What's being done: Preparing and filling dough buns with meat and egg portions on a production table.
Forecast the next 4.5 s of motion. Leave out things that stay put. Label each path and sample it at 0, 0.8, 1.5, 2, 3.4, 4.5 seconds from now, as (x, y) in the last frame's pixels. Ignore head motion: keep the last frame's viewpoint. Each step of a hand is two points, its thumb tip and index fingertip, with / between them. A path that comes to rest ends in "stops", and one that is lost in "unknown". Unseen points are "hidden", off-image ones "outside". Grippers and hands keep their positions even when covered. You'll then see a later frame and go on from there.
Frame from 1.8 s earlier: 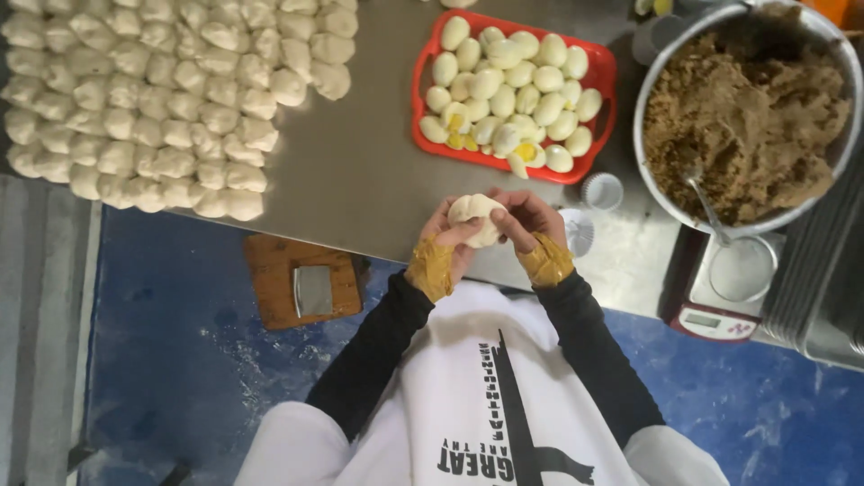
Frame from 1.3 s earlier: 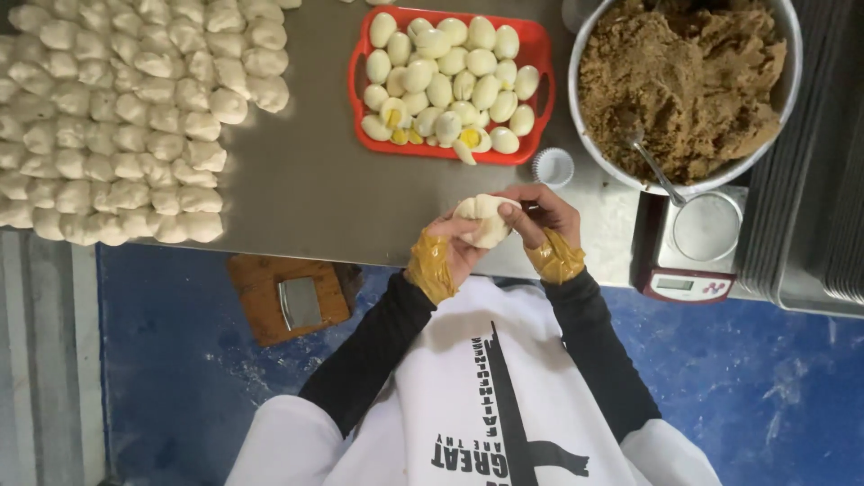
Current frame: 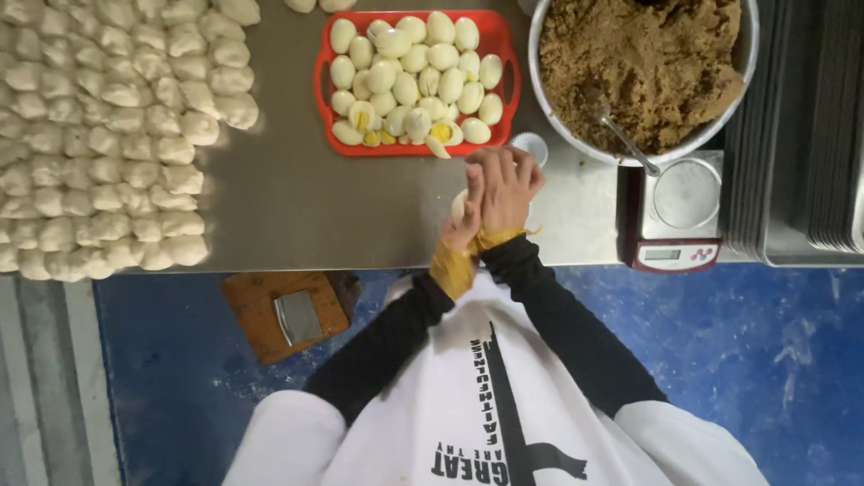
dough piece (bun wrapper): (463, 211) (481, 218) (496, 214) (502, 221) (475, 212) (482, 185)
metal spoon: (625, 139) (625, 139) (625, 139) (625, 139) (608, 126) (594, 139)
left hand: (471, 212)/(484, 206) (458, 198)/(492, 194) (485, 210)/(497, 189) (490, 212)/(499, 203) (462, 211)/(470, 199) (479, 196)/(478, 174)
right hand: (470, 172)/(474, 158) (499, 163)/(491, 173) (501, 224)/(501, 200) (509, 200)/(531, 184) (638, 151)/(635, 131) (614, 145)/(593, 131)

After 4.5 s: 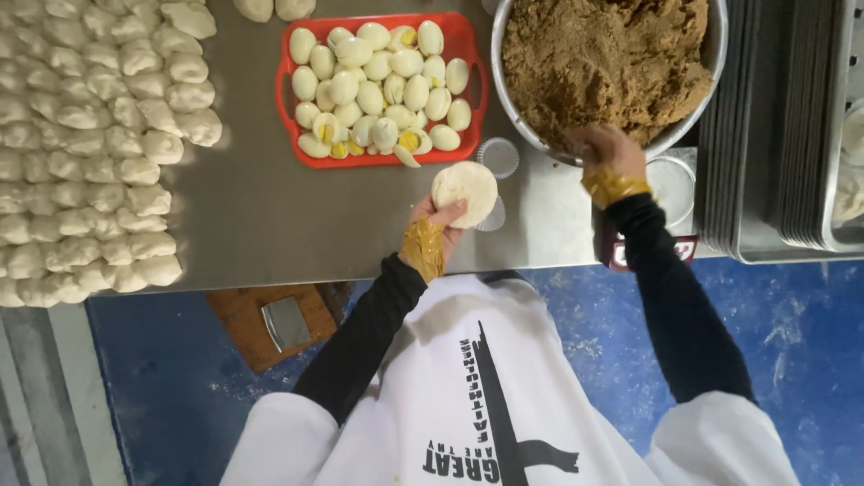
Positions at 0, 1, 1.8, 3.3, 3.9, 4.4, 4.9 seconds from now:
dough piece (bun wrapper): (464, 193) (499, 135) (478, 156) (401, 220) (420, 225) (422, 224) (430, 223)
metal spoon: (574, 139) (544, 141) (556, 131) (591, 142) stops
boiled egg wedge: (406, 157) (406, 157) (406, 157) (401, 171) (414, 219) (410, 220) (422, 220)
left hand: (461, 205)/(460, 182) (481, 128)/(499, 118) (464, 166)/(464, 145) (372, 212)/(396, 200) (419, 220)/(428, 202) (412, 215)/(427, 203) (420, 226)/(427, 203)
right hand: (595, 144)/(573, 131) (587, 171)/(562, 149) (579, 179)/(569, 153) (423, 180)/(421, 164) (435, 221)/(425, 209) (438, 239)/(415, 226) (457, 227)/(448, 209)

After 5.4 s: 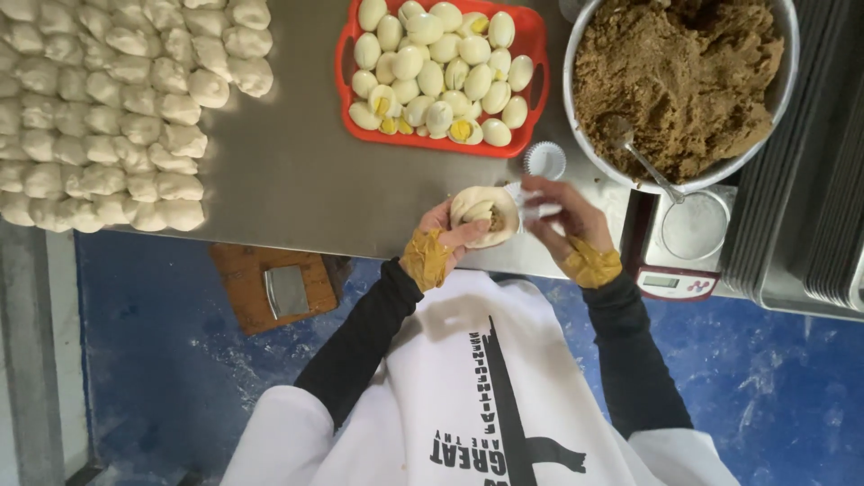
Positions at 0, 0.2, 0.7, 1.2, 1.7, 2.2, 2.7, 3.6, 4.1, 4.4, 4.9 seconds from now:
dough piece (bun wrapper): (483, 216) (488, 218) (490, 219) (491, 212) (488, 196) (490, 202) (488, 204) (490, 202) (494, 206) stops
left hand: (483, 225)/(485, 201) (487, 226)/(492, 204) (495, 225)/(495, 198) (493, 227)/(499, 193) (487, 205)/(485, 178) (486, 207)/(490, 179) (483, 207)/(493, 177) (455, 189)/(485, 176) (461, 171)/(501, 189) (484, 160)/(502, 185) (452, 162)/(501, 188)
right hand: (527, 223)/(529, 183) (517, 240)/(518, 197) (515, 227)/(516, 212) (502, 219)/(517, 205) (507, 219)/(521, 198) (510, 216)/(524, 207) (502, 221)/(515, 188) (502, 217)/(517, 207) (498, 222)/(508, 210) (497, 225)/(504, 210) (498, 228)/(513, 202)

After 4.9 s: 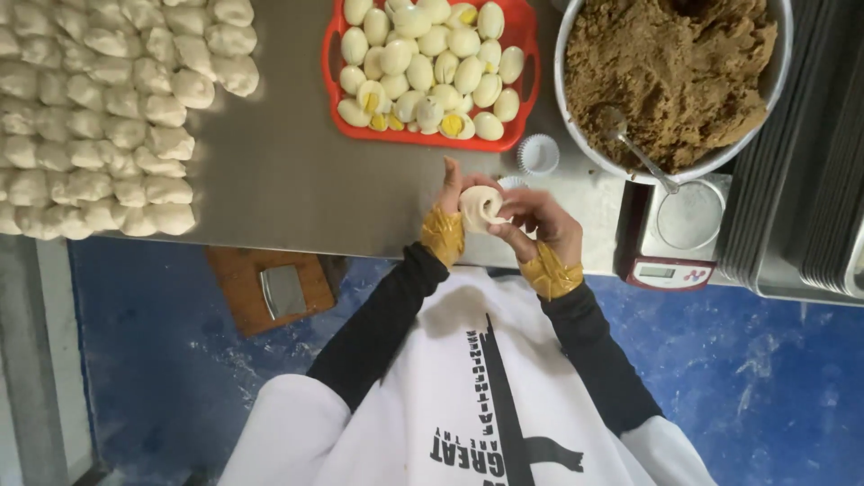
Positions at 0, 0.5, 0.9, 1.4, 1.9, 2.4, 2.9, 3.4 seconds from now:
dough piece (bun wrapper): (482, 209) (489, 201) (484, 211) (488, 222) (480, 236) (519, 202) (487, 213) (518, 199)
stack of flattened white paper liners: (512, 186) (512, 186) (512, 186) (512, 186) (512, 186) (512, 186) (476, 217) (483, 211)
left hand: (443, 162)/(494, 187) (465, 147)/(504, 178) (446, 158)/(499, 194) (491, 174)/(509, 210) (459, 203)/(493, 227) (436, 202)/(455, 204) (446, 176)/(481, 173) (457, 174)/(495, 174)
right hand: (491, 227)/(505, 200) (507, 218)/(517, 205) (496, 232)/(502, 221) (500, 236)/(501, 219) (480, 261)/(490, 211) (513, 216)/(512, 191) (486, 221)/(493, 194) (543, 200)/(530, 182)

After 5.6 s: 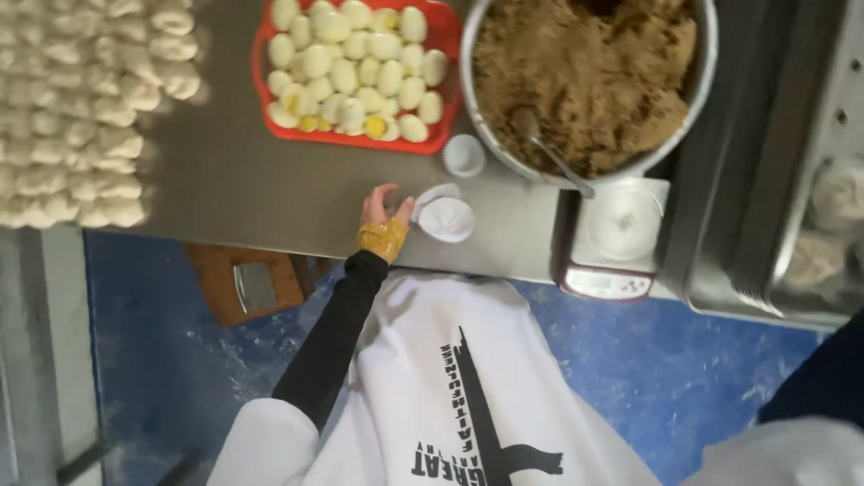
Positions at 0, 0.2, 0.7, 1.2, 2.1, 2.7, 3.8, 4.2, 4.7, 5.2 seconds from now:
stack of flattened white paper liners: (444, 216) (444, 216) (455, 231) (443, 213) (427, 210) (417, 206) stops
dough ball: (180, 80) (180, 80) (180, 80) (180, 80) (180, 80) (180, 80) (212, 136) (222, 132) (222, 138) (231, 135)
dough ball: (174, 49) (174, 49) (174, 49) (174, 49) (174, 49) (174, 49) (174, 49) (174, 49) (174, 49) (191, 83)
left hand: (409, 204)/(391, 186) (363, 214)/(349, 205) (435, 231)/(436, 212) (420, 215)/(418, 201) (418, 217)/(415, 192) (390, 210)/(392, 193) (220, 144)/(216, 144) (222, 105)/(229, 104) (235, 124)/(233, 121) (246, 124)/(247, 121)
right hand: (798, 148)/(834, 125) (612, 206)/(638, 184) (477, 231)/(489, 223) (459, 216)/(459, 205) (436, 222)/(414, 198) (428, 218)/(413, 206) (413, 242)/(405, 233) (357, 234)/(346, 225) (269, 143)/(252, 133) (215, 87)/(199, 89)

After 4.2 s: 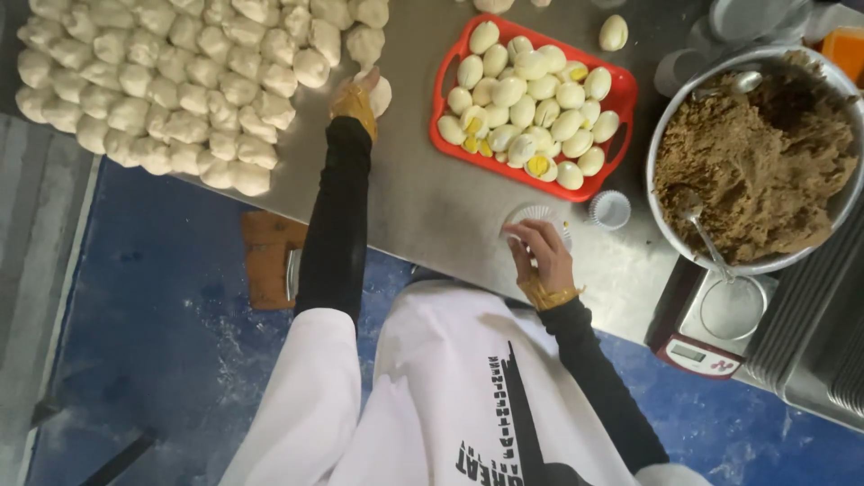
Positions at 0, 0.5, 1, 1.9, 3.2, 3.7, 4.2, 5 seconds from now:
dough ball: (373, 96) (366, 102) (376, 102) (331, 104) (596, 258) (634, 271) (646, 284) (658, 290)
dough ball: (365, 45) (365, 45) (369, 41) (367, 51) (425, 56) stops
left hand: (370, 69)/(368, 70) (369, 91)/(361, 86) (379, 94)/(375, 91) (333, 92)/(348, 89) (567, 259)/(571, 248) (589, 252)/(603, 244) (603, 252)/(613, 246) (600, 271)/(608, 261)
right hand: (512, 240)/(508, 228) (442, 125)/(433, 110) (381, 51)/(365, 48) (381, 67)/(361, 61) (634, 194)/(626, 188) (655, 224)/(644, 208) (685, 257)/(647, 236) (624, 288)/(658, 258)

